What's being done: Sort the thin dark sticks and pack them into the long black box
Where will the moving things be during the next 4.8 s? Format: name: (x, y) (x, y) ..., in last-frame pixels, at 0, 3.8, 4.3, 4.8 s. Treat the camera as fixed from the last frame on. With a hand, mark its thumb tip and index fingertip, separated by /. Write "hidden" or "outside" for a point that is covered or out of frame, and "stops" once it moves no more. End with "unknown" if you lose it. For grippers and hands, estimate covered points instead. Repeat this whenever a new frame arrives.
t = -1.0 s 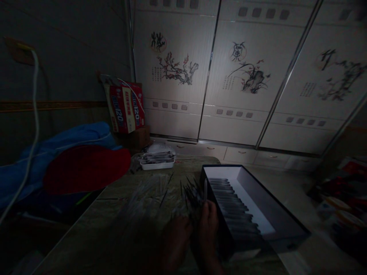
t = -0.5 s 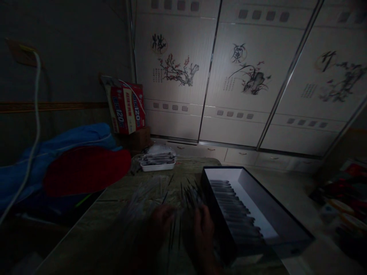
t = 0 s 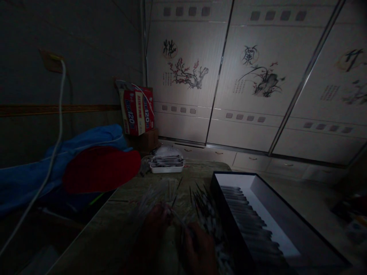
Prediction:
thin dark stick in clear sleeve: (179, 221) (244, 226) hidden hidden
left hand: (168, 209)/(171, 208) (169, 209)/(171, 215) (154, 208)/(159, 207) (159, 210)/(163, 209)
right hand: (186, 232)/(183, 234) (244, 221)/(241, 229) (181, 221)/(177, 218) (181, 211)/(179, 210)

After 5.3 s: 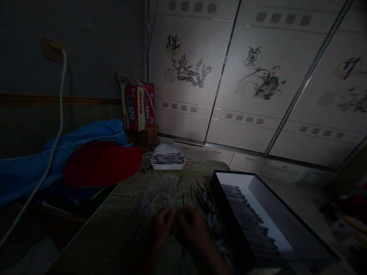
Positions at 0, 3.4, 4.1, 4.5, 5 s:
right hand: (181, 215)/(179, 219) (208, 228)/(200, 214) (205, 207)/(199, 207) (200, 204)/(196, 200) (189, 222)/(186, 221)

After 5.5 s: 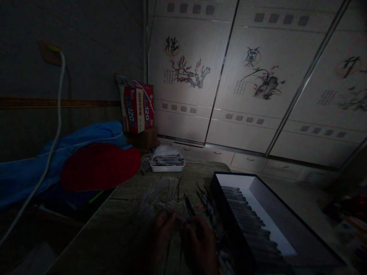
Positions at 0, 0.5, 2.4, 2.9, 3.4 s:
thin dark stick in clear sleeve: (173, 213) (175, 214) (177, 216) (177, 219) (214, 202)
right hand: (188, 226)/(187, 225) (190, 235)/(190, 225) (190, 229)/(185, 231) (186, 233)/(185, 218) (214, 219)/(210, 213)

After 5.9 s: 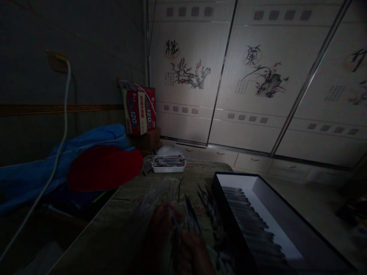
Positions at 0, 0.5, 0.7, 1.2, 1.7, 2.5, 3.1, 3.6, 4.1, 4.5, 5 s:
thin dark stick in clear sleeve: (175, 227) (202, 207) (215, 197) (238, 216) (258, 233) hidden hidden hidden hidden hidden hidden
clear plastic sleeve: hidden hidden hidden hidden hidden (167, 206) (163, 207) (173, 211) (169, 210) stops
thin dark stick: hidden hidden hidden hidden hidden hidden hidden hidden (179, 232) (186, 228) hidden
left hand: (172, 209)/(176, 215) (169, 208)/(168, 203) (173, 212)/(173, 207) (174, 211)/(174, 208) (173, 212)/(173, 209) (165, 209)/(165, 206) (165, 210)/(167, 208) (177, 214)/(176, 211) unknown

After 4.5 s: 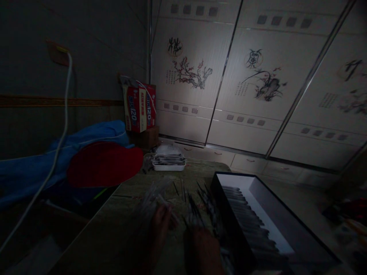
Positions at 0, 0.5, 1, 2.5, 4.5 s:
clear plastic sleeve: (167, 207) (168, 209) (176, 219) (171, 210) (168, 207)
left hand: (172, 207)/(171, 210) (168, 204)/(167, 207) (179, 212)/(178, 213) (172, 209)/(170, 209) (174, 210)/(170, 208)

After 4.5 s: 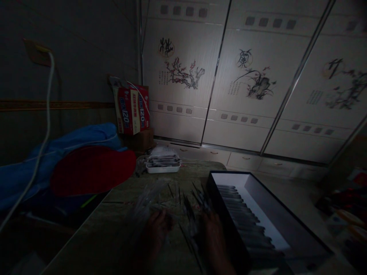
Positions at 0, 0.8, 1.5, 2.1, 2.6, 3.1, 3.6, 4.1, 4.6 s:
clear plastic sleeve: (162, 211) (172, 215) (173, 215) stops
left hand: (168, 213)/(164, 212) (171, 213)/(169, 215) (173, 212)/(171, 215) (171, 212)/(171, 215) (174, 215)/(175, 218) stops
right hand: (210, 232)/(201, 215) (188, 226)/(187, 225) (188, 226)/(187, 226) (190, 225)/(188, 223) (192, 229)/(188, 229) (189, 232)/(185, 230) (190, 236)/(189, 225) (190, 238)/(188, 227) (192, 231)/(187, 227)

